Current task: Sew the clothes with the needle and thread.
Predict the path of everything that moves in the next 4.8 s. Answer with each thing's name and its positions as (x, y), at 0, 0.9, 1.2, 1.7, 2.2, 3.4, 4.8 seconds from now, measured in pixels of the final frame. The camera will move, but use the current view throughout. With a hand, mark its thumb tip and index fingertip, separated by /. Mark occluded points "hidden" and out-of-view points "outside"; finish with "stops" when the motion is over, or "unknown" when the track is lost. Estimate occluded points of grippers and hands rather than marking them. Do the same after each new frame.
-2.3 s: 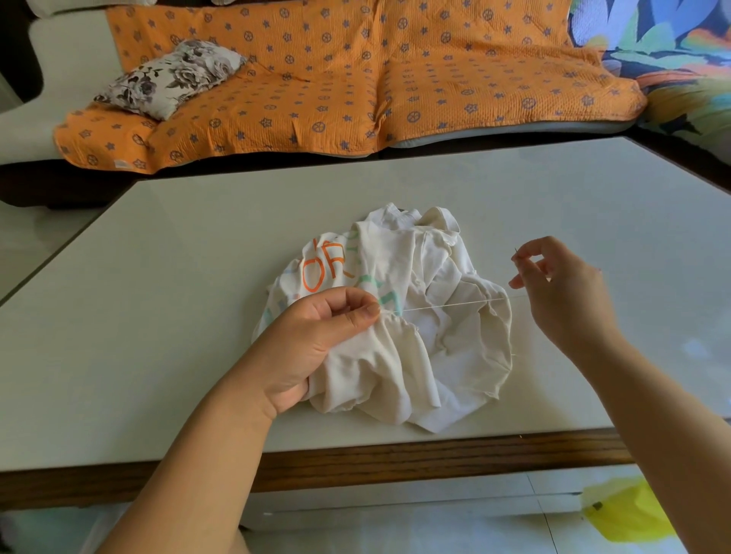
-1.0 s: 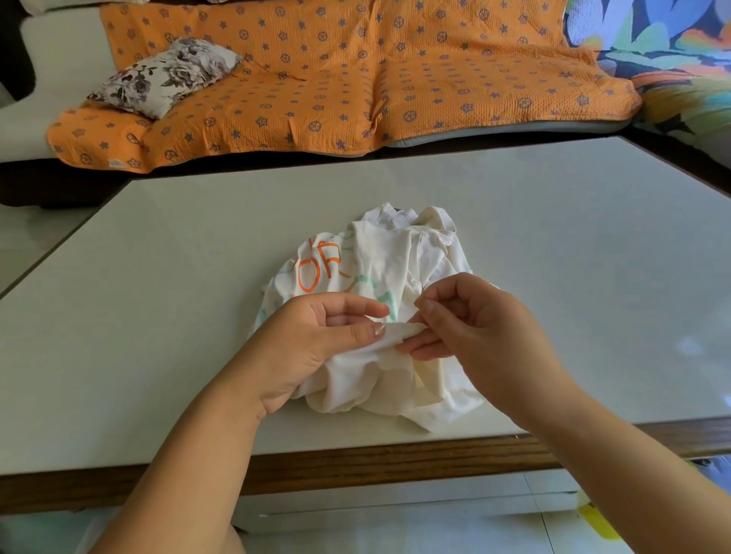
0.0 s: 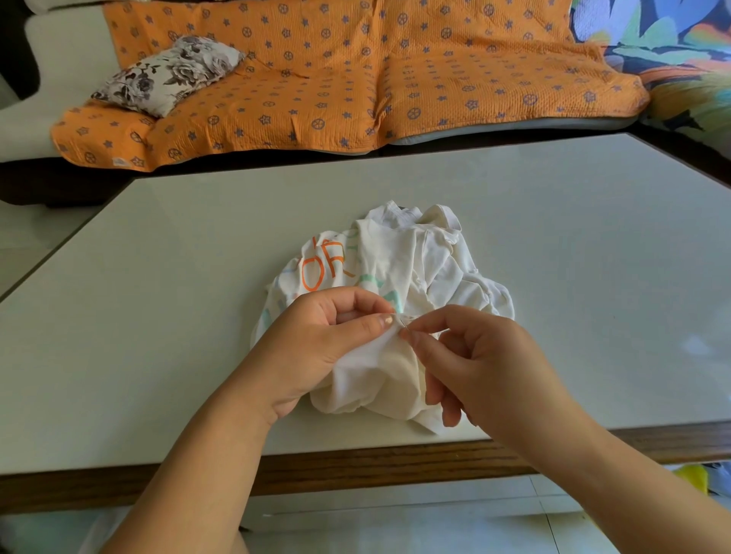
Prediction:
white T-shirt with colorful lettering: (395, 313) (395, 298) (391, 304) (388, 305) (390, 308) stops
sewing needle with white thread: (401, 324) (409, 322) (413, 325) (466, 269) (533, 225) (406, 328) (399, 346)
left hand: (392, 323)/(401, 316) (406, 325)/(412, 320) (415, 337)/(430, 329) (423, 335)/(429, 333) (410, 346)/(409, 341) (403, 343)/(408, 339) (390, 344)/(398, 337)
right hand: (411, 329)/(407, 342) (414, 323)/(411, 341) (417, 322)/(417, 319) (467, 271)/(461, 280) (535, 233)/(531, 234) (420, 326)/(411, 334) (421, 356)/(405, 357)

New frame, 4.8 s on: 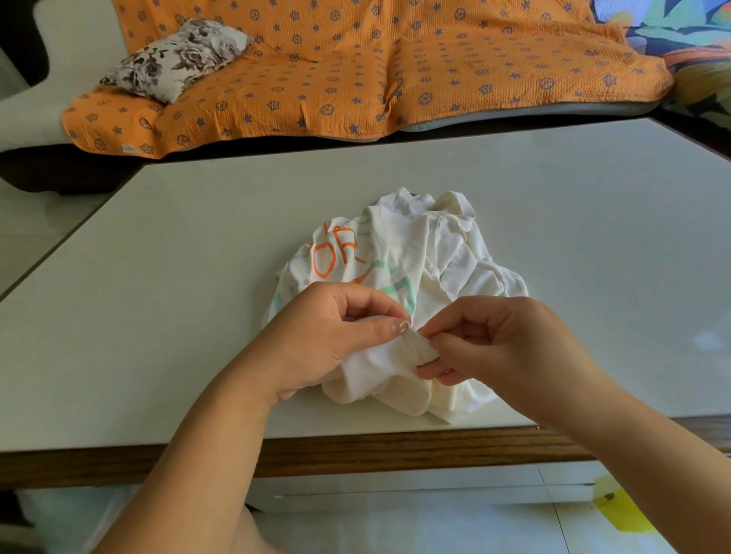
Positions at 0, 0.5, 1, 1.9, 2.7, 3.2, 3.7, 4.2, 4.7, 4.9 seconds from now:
sewing needle with white thread: (413, 331) (417, 317) (420, 311) (549, 230) (557, 230) (433, 289) (436, 293) (439, 284) (419, 309) (417, 308)
left hand: (405, 329)/(413, 323) (413, 322)/(415, 317) (415, 316)/(416, 309) (400, 310)/(404, 305) (375, 296)/(377, 292) (392, 312)/(396, 306) (409, 317)/(407, 318) (410, 307)/(413, 305) (404, 302)/(411, 299) (402, 301)/(409, 299)
right hand: (436, 342)/(420, 342) (427, 326)/(415, 329) (428, 313)/(416, 307) (533, 235)/(533, 232) (558, 237)/(554, 239) (428, 295)/(428, 307) (445, 295)/(441, 297) (445, 295)/(441, 299) (437, 325)/(427, 328) (438, 324)/(424, 325)

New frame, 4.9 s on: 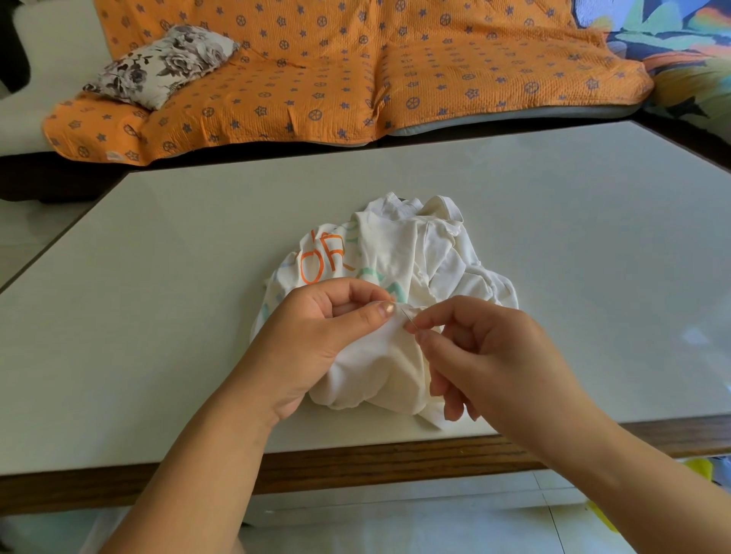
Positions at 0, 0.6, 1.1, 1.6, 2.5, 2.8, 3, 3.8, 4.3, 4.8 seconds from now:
sewing needle with white thread: (404, 318) (407, 319) (414, 319) (464, 262) (514, 251) (528, 253) (472, 252) (401, 328) stops
left hand: (388, 310)/(396, 309) (399, 323)/(406, 321) (412, 333)/(426, 322) (425, 329)/(427, 327) (383, 329)/(396, 323) (375, 328)/(390, 321) (386, 332)/(398, 324) (397, 324)/(398, 317) (392, 327)/(400, 317) (391, 329)/(401, 323)
right hand: (426, 333)/(412, 335) (417, 324)/(416, 340) (415, 318)/(413, 314) (465, 262)/(457, 273) (526, 258)/(511, 259) (544, 262)/(527, 262) (491, 262)/(473, 261) (426, 343)/(407, 341) (428, 347)/(405, 344) (425, 347)/(405, 348)

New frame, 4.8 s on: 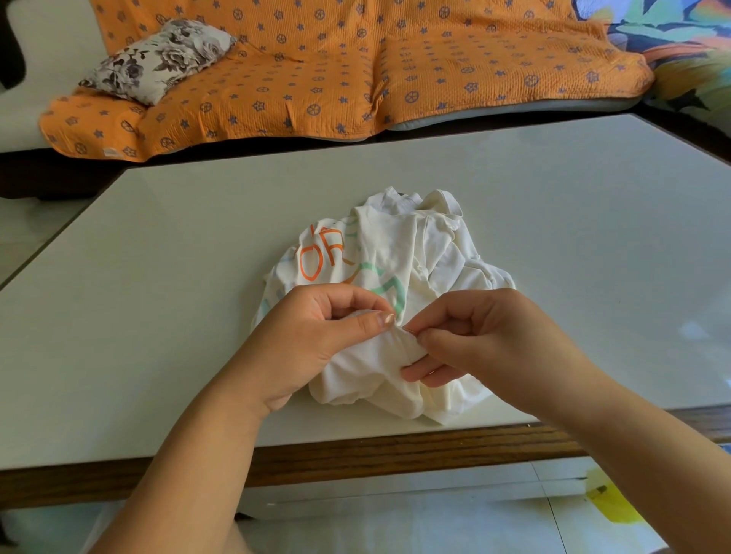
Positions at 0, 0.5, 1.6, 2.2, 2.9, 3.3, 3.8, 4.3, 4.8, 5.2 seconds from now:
sewing needle with white thread: (400, 326) (401, 321) (461, 246) (521, 218) (544, 222) (561, 235) (414, 294) (396, 312) (390, 316) (396, 318)
left hand: (391, 322)/(401, 317) (395, 323)/(402, 316) (402, 315)/(414, 317) (403, 324)/(413, 326) (368, 315)/(372, 320) (365, 314)/(372, 316) (376, 319)/(382, 315) (383, 312)/(390, 305) (381, 316)/(389, 307) (395, 318)/(404, 308)
right hand: (424, 340)/(405, 341) (413, 330)/(401, 332) (458, 251)/(451, 254) (519, 227)/(514, 229) (555, 233)/(541, 233) (563, 237)/(548, 238) (423, 297)/(417, 305) (411, 317)/(405, 330) (415, 328)/(393, 330) (408, 323)/(400, 335)

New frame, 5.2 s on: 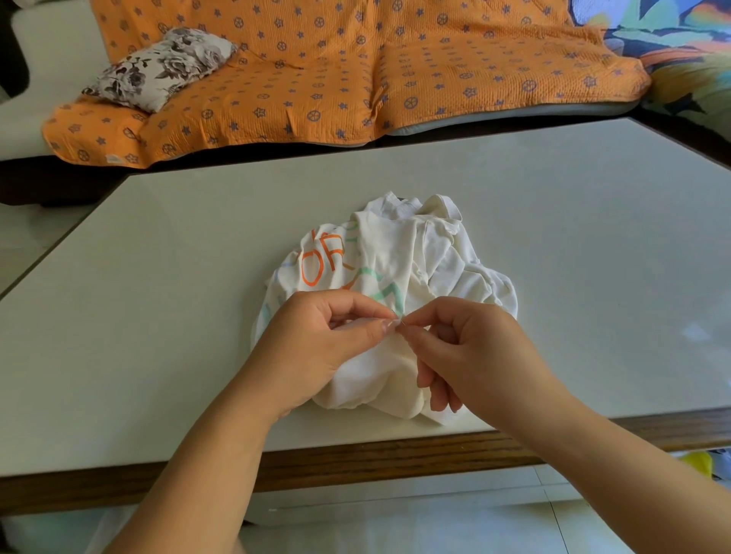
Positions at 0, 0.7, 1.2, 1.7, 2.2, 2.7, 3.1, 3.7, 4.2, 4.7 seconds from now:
sewing needle with white thread: (396, 322) (400, 315) (501, 218) (544, 202) (548, 220) (436, 284) (394, 320) (396, 334) (397, 326) (393, 322)
left hand: (395, 323)/(404, 313) (400, 331)/(413, 323) (404, 337)/(414, 327) (398, 344)/(409, 337) (375, 342)/(390, 333) (390, 328)/(400, 318) (386, 329)/(395, 319) (387, 327)/(395, 318) (391, 325)/(397, 316) (390, 322)/(397, 318)
right hand: (409, 328)/(401, 340) (407, 311)/(404, 315) (492, 224)/(487, 222) (543, 208)/(533, 208) (553, 222)/(541, 225) (437, 289)/(431, 301) (415, 329)/(397, 330) (414, 342)/(400, 346) (405, 337)/(395, 343) (398, 327)/(389, 338)

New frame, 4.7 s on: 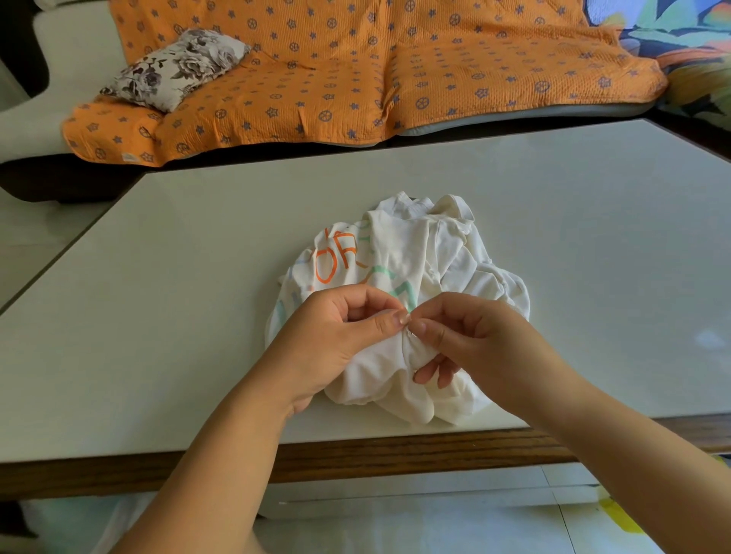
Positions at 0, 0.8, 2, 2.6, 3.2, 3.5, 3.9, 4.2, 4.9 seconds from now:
sewing needle with white thread: (408, 319) (430, 286) (579, 206) (493, 249) (439, 319) (443, 279) (434, 297) (428, 284) (412, 322)
left hand: (406, 319)/(412, 315) (418, 323)/(421, 323) (403, 345)/(407, 344) (406, 341)/(408, 334) (394, 320)/(406, 315) (405, 321)/(416, 308) (414, 331)/(423, 313) (404, 324)/(414, 315) (397, 316)/(409, 306)
right hand: (412, 324)/(403, 335) (445, 281)/(441, 292) (585, 219)/(574, 216) (503, 266)/(487, 263) (442, 324)/(445, 335) (477, 291)/(445, 287) (442, 306)/(438, 310) (445, 310)/(424, 298) (441, 333)/(417, 328)

